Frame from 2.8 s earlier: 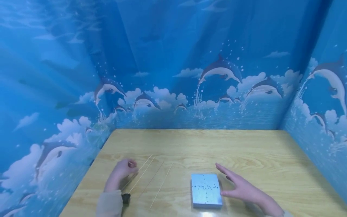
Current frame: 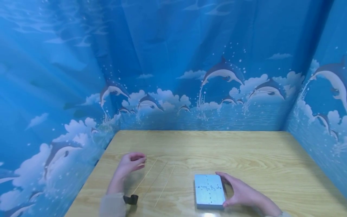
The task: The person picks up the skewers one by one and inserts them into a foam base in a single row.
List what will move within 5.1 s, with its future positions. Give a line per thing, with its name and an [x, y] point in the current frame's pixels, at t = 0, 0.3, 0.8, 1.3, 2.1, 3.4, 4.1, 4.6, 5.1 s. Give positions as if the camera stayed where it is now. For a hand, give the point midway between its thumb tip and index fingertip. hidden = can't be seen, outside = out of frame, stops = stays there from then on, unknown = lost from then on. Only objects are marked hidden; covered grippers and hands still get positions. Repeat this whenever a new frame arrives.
thin wooden skewer: [145, 163] [157, 157] [189, 158] [207, 163] [217, 167] stops
left hand: [144, 158] [156, 156] [189, 161] [208, 166] [218, 169] [218, 172] [218, 172] [218, 172] [202, 160]

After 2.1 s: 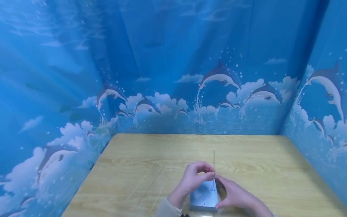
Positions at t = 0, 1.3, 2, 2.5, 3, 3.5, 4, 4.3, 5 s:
left hand: [215, 173] [215, 176] [215, 176] [215, 176] [199, 164] [158, 152] [143, 151] [139, 157] [139, 170]

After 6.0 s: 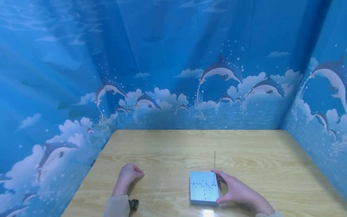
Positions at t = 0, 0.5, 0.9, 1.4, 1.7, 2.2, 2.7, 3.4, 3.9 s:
thin wooden skewer: [143, 175] [138, 174] [140, 172] [146, 165] [152, 157] [171, 155] [191, 159] [207, 167] [207, 168]
left hand: [141, 176] [137, 171] [140, 167] [146, 159] [152, 157] [171, 157] [191, 161] [206, 168] [207, 169]

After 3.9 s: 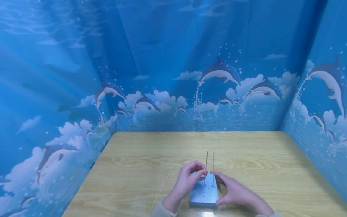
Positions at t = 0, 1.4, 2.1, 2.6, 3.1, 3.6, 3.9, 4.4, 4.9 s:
left hand: [206, 170] [206, 172] [205, 171] [205, 171] [205, 171] [194, 161] [184, 153] [171, 148] [157, 146]

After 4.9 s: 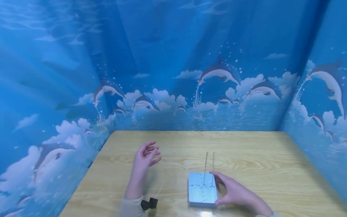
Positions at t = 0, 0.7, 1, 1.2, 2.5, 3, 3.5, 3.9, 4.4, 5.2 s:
thin wooden skewer: [157, 187] [157, 187] [157, 187] [157, 187] [157, 187] [156, 185] [153, 176] [151, 172] [158, 167] [176, 156]
left hand: [156, 146] [152, 166] [153, 171] [154, 175] [155, 186] [153, 186] [151, 183] [151, 175] [158, 163] [179, 157]

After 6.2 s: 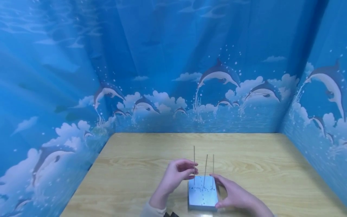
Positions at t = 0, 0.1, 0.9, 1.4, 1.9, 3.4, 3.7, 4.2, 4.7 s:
thin wooden skewer: [195, 166] [196, 167] [197, 170] stops
left hand: [196, 168] [197, 169] [199, 173] [198, 175] [198, 175] [199, 176] [200, 176] [199, 176] [192, 167]

